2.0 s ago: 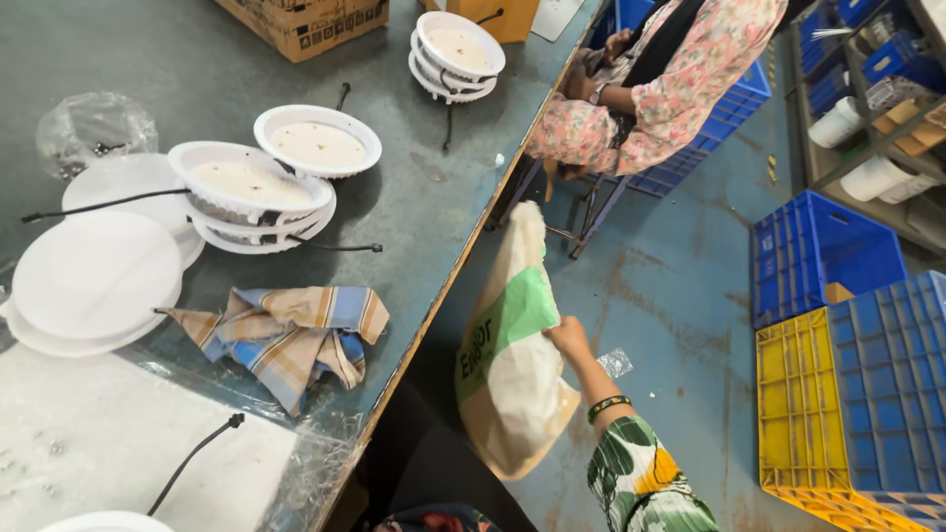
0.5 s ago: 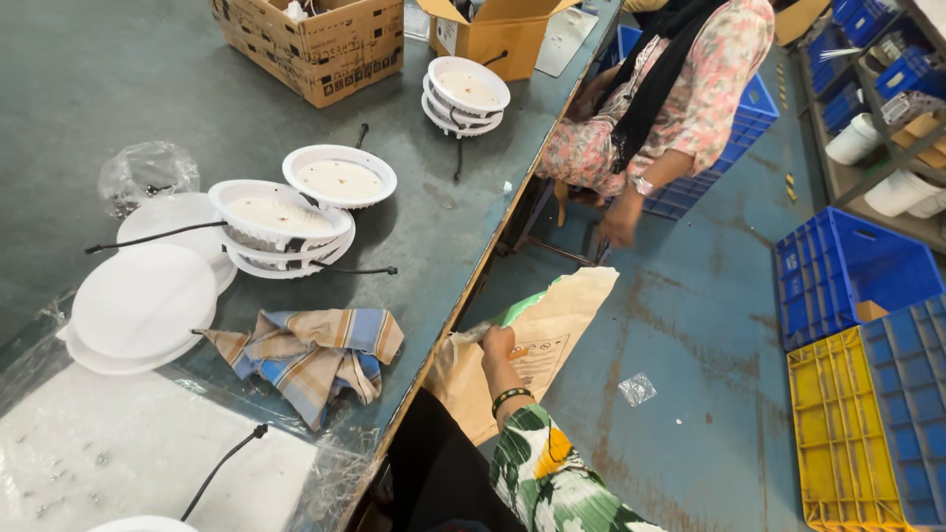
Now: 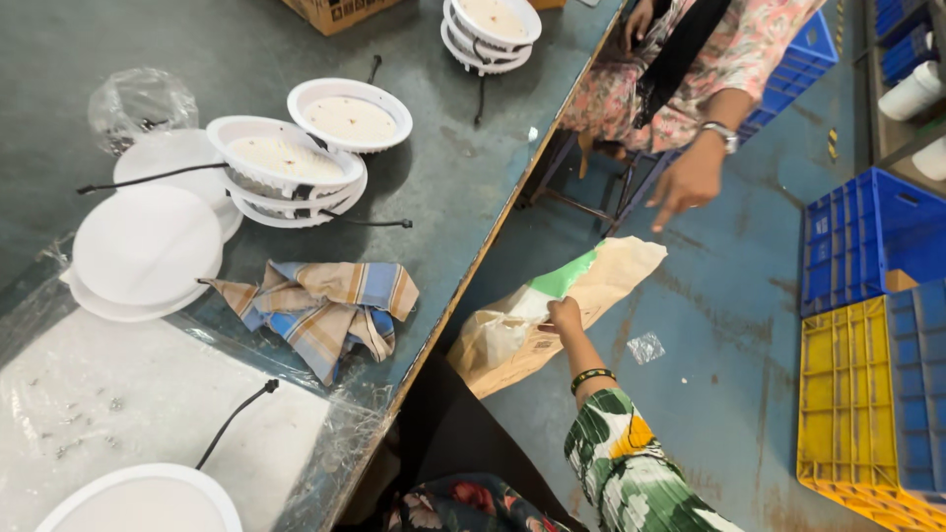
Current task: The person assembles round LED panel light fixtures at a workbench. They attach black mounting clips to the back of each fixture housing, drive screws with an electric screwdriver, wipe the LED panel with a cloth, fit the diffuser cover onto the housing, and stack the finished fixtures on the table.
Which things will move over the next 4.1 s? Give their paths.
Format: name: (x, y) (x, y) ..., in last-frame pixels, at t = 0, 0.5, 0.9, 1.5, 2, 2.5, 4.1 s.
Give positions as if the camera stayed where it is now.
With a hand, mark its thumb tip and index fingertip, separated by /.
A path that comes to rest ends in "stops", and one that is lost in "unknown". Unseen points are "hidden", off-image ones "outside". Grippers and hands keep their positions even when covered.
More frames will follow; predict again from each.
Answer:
cream and green bag: (544, 313) (540, 325) (542, 318) (562, 326) (556, 403) (523, 384) (513, 407)
round white LED housing with black clips and cable: (145, 510) outside outside outside (158, 517) (171, 492) (179, 514)
round white diffuser cover: (145, 513) (144, 529) (166, 519) (167, 497) (182, 487) (197, 477) (211, 465)
right hand: (542, 293)/(539, 295) (535, 314)/(535, 315) (534, 307)/(535, 315) (572, 309)/(585, 302) (579, 401)/(569, 400) (538, 446)/(516, 427) (463, 344)/(459, 322)

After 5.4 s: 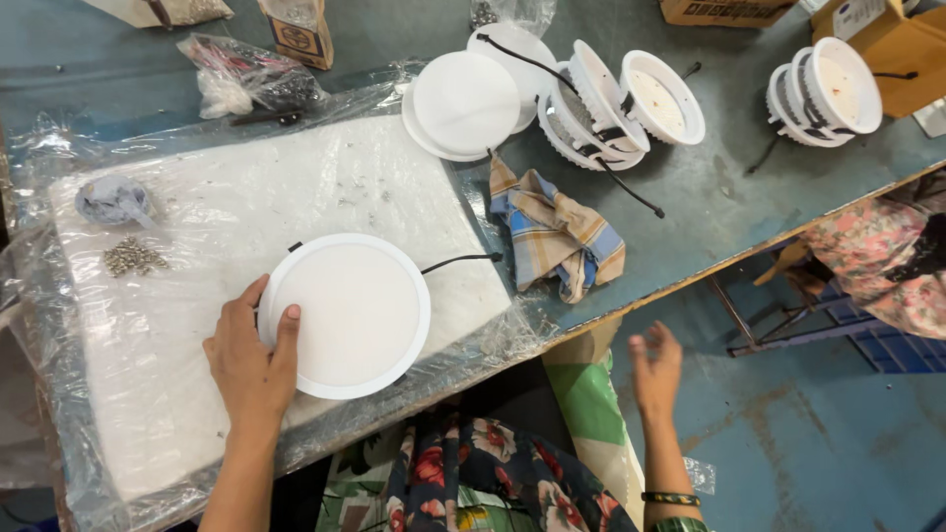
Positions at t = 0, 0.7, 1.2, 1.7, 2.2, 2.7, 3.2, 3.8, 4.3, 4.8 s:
cream and green bag: (591, 406) (627, 407) (636, 401) (582, 373) (588, 393) (587, 376) (582, 367) (583, 327) stops
round white LED housing with black clips and cable: (344, 315) (329, 311) (331, 307) (335, 306) (338, 304) (351, 304) (347, 304) (386, 302) (427, 311) (440, 334)
round white diffuser cover: (346, 316) (330, 312) (332, 309) (336, 307) (339, 306) (351, 305) (348, 305) (388, 303) hidden hidden
left hand: (295, 310)/(263, 282) (288, 312)/(257, 292) (291, 308)/(260, 285) (298, 302)/(265, 280) (308, 298)/(267, 277) (316, 299)/(278, 274) (310, 298)/(274, 278) (351, 296)/(312, 270) (425, 352)/(400, 307) (478, 361)/(452, 290)
right hand: (628, 336)/(656, 319) (656, 381)/(657, 378) (656, 398)/(655, 381) (557, 403)/(566, 374) (624, 429)/(626, 410) (576, 420)/(580, 409) (587, 417)/(601, 403) (483, 305)/(490, 255) (453, 327)/(446, 284) (465, 365)/(470, 315)

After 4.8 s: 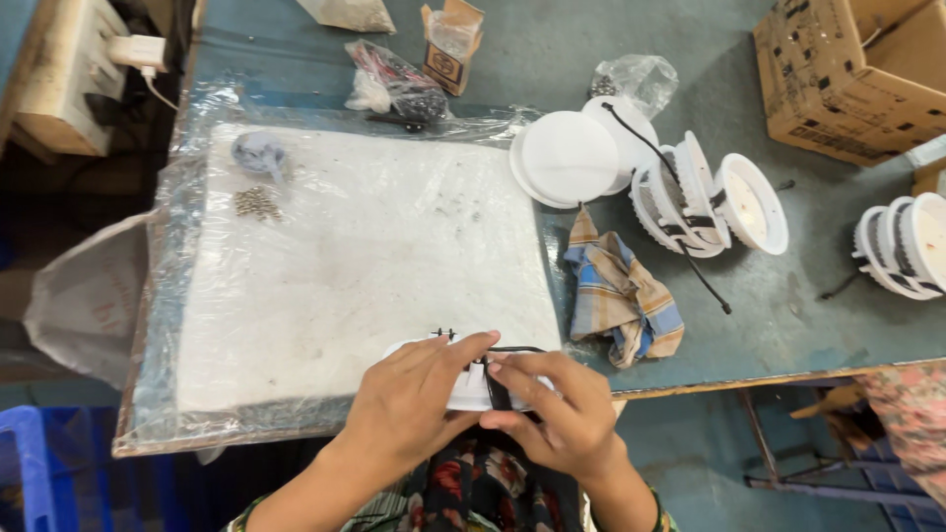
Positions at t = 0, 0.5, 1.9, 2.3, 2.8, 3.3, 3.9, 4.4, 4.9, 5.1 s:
round white LED housing with black clips and cable: (466, 377) (448, 380) (456, 381) (449, 383) (452, 382) (446, 386) (445, 387) (452, 389) stops
left hand: (494, 417)/(491, 336) (457, 412)/(452, 339) (467, 415)/(470, 343) (462, 410)/(470, 344) (455, 410)/(472, 348) (466, 419)/(467, 353) (476, 421)/(466, 351) (469, 436)/(476, 357) stops
right hand: (482, 419)/(502, 367) (460, 358)/(470, 354) (471, 365)/(485, 359) (471, 369)/(488, 359) (473, 376)/(490, 362) (470, 382)/(487, 366) (467, 384)/(482, 365) (474, 391)/(489, 369) stops

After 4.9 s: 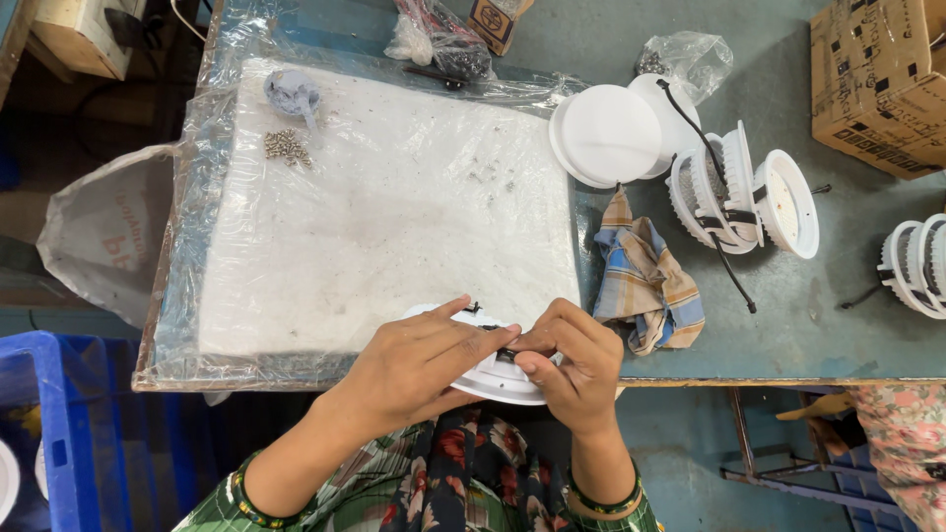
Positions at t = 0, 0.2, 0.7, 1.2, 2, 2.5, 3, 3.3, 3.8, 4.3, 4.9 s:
round white LED housing with black clips and cable: (485, 356) (486, 356) (491, 357) (499, 360) (498, 366) (497, 366) (499, 367) (498, 366) (487, 364) (494, 366) (512, 364)
left hand: (491, 400)/(516, 323) (491, 399)/(515, 321) (497, 399)/(523, 324) (492, 398)/(525, 330) (504, 397)/(519, 325) (517, 409)/(517, 328) (524, 405)/(520, 326) (518, 405)/(516, 329) (495, 387)/(484, 307) (503, 387)/(492, 310) (520, 388)/(517, 307)
right hand: (511, 356)/(522, 338) (511, 356)/(521, 337) (519, 358)/(529, 338) (519, 358)/(530, 341) (523, 372)/(533, 350) (522, 374)/(533, 352) (523, 375)/(532, 352) (519, 375)/(529, 353) (486, 345)/(500, 337) (494, 344)/(510, 335) (517, 345)/(533, 333)

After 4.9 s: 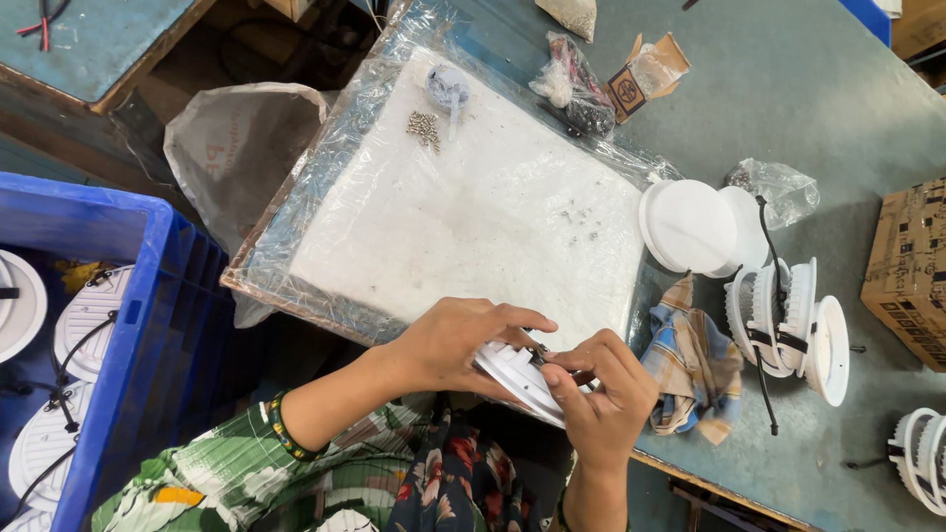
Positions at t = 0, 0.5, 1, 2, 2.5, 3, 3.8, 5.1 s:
round white LED housing with black clips and cable: (525, 375) (533, 379) (536, 377) (542, 299) (541, 291) (541, 299) (552, 315) (562, 329)
round white diffuser cover: hidden hidden hidden (535, 321) (524, 327) (536, 325) (532, 344) (536, 348)
left hand: (522, 403)/(550, 321) (522, 406)/(556, 326) (523, 402)/(556, 330) (536, 291)/(532, 221) (537, 323)/(525, 219) (536, 346)/(541, 247) (528, 363)/(546, 271) (540, 365)/(562, 298)
right hand: (537, 358)/(555, 353) (546, 364)/(565, 354) (548, 367)/(568, 358) (561, 360)/(599, 339) (545, 353)/(580, 341) (559, 356)/(586, 347) (554, 361)/(572, 350) (544, 366)/(560, 352)

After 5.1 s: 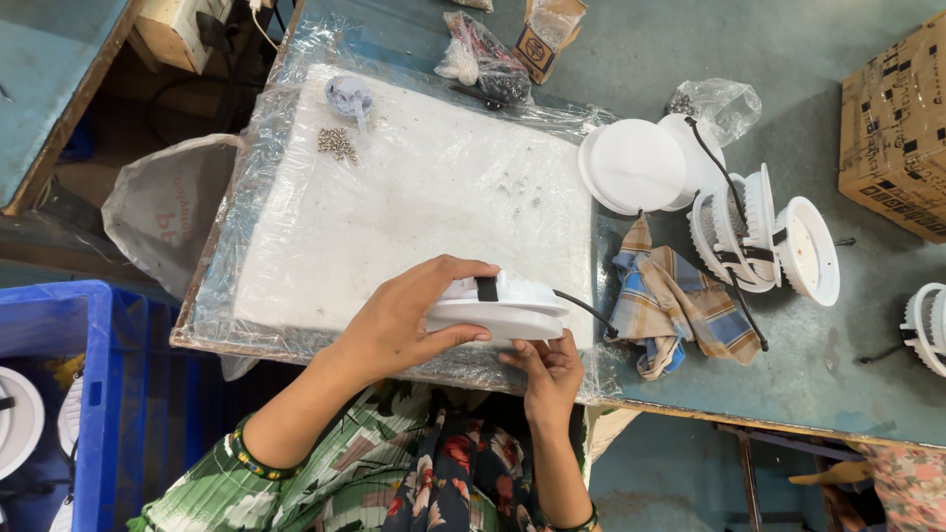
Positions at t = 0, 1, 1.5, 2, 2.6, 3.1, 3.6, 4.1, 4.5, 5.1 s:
round white LED housing with black clips and cable: (497, 299) (470, 292) (464, 288) (479, 287) (477, 280) (474, 280) (463, 262) (480, 279) (491, 310) (523, 314)
round white diffuser cover: (495, 324) (476, 328) (471, 326) (473, 311) (477, 296) (473, 293) (462, 266) (481, 285) (493, 323) hidden
left hand: (484, 340)/(488, 268) (450, 334)/(449, 260) (441, 334)/(440, 258) (465, 334)/(467, 258) (466, 308)/(462, 244) (455, 298)/(453, 243) (457, 254)/(446, 199) (464, 280)/(461, 229) (467, 325)/(487, 280) (500, 332)/(530, 288)
right hand: (519, 339)/(533, 320) (528, 352)/(540, 340) (537, 352)/(547, 340) (536, 318)/(541, 302) (528, 295)/(531, 281) (505, 294)/(550, 261) (490, 272)/(519, 241) (446, 370)/(449, 359) (469, 290)/(476, 281) (465, 461)/(451, 449)

